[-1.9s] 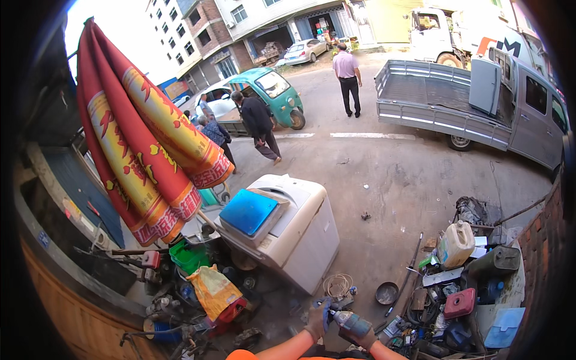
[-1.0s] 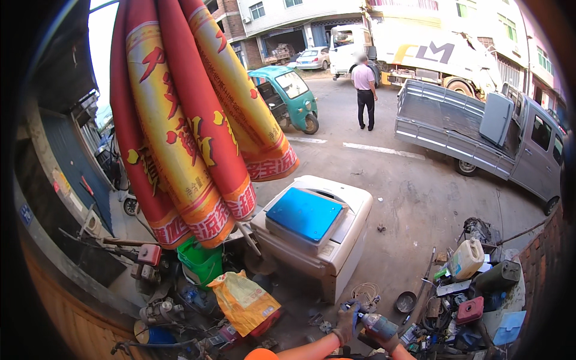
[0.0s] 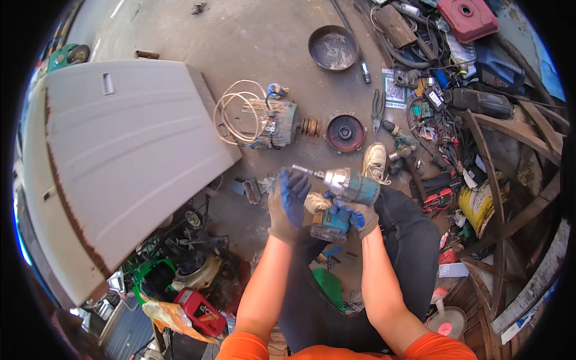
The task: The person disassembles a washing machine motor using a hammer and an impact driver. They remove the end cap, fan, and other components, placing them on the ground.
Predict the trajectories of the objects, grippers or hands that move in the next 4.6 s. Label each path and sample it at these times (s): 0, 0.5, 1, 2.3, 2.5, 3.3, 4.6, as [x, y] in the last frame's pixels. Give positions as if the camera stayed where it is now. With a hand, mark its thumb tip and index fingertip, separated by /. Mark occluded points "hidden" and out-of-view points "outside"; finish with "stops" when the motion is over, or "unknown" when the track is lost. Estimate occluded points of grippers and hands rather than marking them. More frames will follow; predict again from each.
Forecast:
teal cordless impact driver: [344, 196] [346, 146] [321, 143] [295, 138] [296, 138] [322, 143] [333, 132]
electric motor with pulley and cable: [270, 123] [267, 122] [262, 118] [255, 116] [258, 116] [261, 115] [274, 121]
left hand: [289, 178]/[294, 171] [303, 122]/[304, 122] [274, 117]/[283, 117] [254, 117]/[269, 116] [257, 118]/[272, 117] [260, 117]/[275, 117] [270, 163]/[280, 149]
right hand: [339, 207]/[336, 189] [341, 147]/[340, 139] [312, 143]/[313, 137] [295, 143]/[297, 138] [295, 144]/[296, 138] [312, 148]/[312, 138] [332, 143]/[321, 137]

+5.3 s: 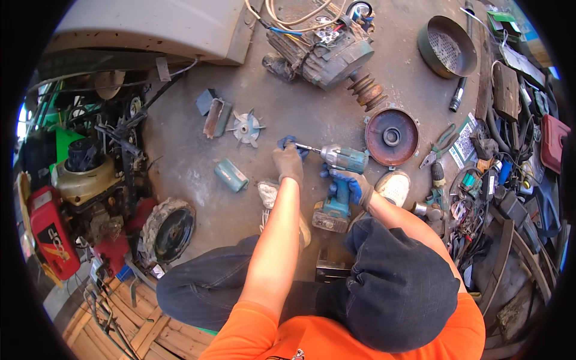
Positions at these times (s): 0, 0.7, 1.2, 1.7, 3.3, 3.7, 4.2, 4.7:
electric motor with pulley and cable: [326, 52] [326, 52] [326, 52] [326, 52] [329, 68] [325, 67] [348, 75] [349, 68]
ball-peen hammer: [431, 214] [431, 214] [431, 214] [431, 214] hidden [420, 217] [444, 213] [414, 74]
left hand: [282, 139]/[286, 139] [282, 139]/[287, 140] [283, 138]/[289, 135] [292, 135]/[292, 135] [328, 115]/[324, 120] [332, 117]/[317, 116] [369, 43]/[365, 38] [369, 27]/[367, 14]
right hand: [329, 173]/[320, 168] [320, 175]/[324, 185] [328, 182]/[343, 190] [327, 183]/[341, 185] [419, 173]/[418, 172] [409, 226]/[420, 224] [433, 213]/[441, 206] [413, 92]/[419, 90]

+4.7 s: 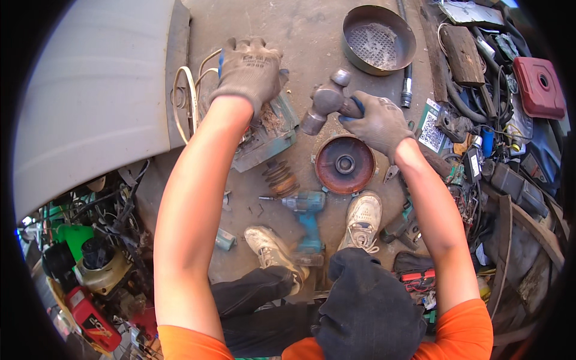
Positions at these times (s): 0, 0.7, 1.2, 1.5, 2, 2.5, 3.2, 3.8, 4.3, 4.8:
electric motor with pulley and cable: [267, 130] [250, 121] [249, 124] [252, 122] [254, 124] [252, 129] [244, 123] [251, 128] [259, 133] [248, 127]
ball-peen hammer: [340, 103] [330, 110] [329, 113] [365, 56] [368, 66] [379, 85] [403, 122] [405, 124] stops
left hand: [279, 68]/[274, 53] [293, 171]/[282, 165] [290, 173]/[283, 167] [289, 175]/[282, 168] [288, 176]/[282, 170] [289, 183]/[282, 174] [288, 187]/[287, 183] [299, 203]/[294, 188] [303, 212]/[299, 195] [301, 204]/[295, 191]
right hand: [347, 120]/[357, 111] [340, 109]/[347, 99] [339, 120]/[343, 110] [356, 79]/[368, 75] [359, 93]/[367, 84] [374, 103]/[383, 94] [396, 133]/[406, 129] stops

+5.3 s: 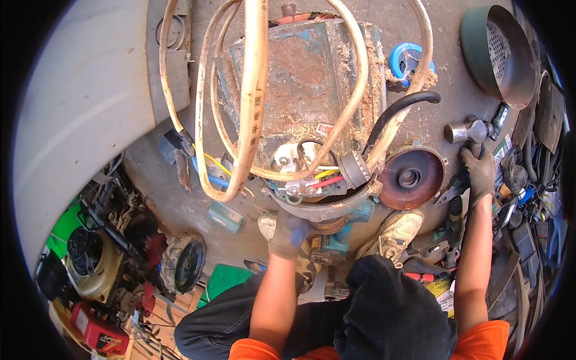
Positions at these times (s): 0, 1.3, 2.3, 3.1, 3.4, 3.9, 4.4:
electric motor with pulley and cable: [304, 117] [306, 114] [306, 102] [315, 97] [319, 99] [333, 95] [311, 94]
ball-peen hammer: [476, 141] [479, 142] [472, 148] [474, 162] stops
left hand: [292, 206]/[300, 178] [324, 221]/[282, 182] [269, 193]/[291, 152] [275, 183]/[301, 149] [288, 195]/[300, 162] [291, 203]/[289, 156] [273, 164]/[288, 135]
right hand: [467, 149]/[474, 143] [468, 149]/[474, 145] [457, 169]/[474, 154] [346, 219]/[360, 184] [346, 221]/[359, 187] [352, 226]/[360, 187] [341, 177]/[357, 131]

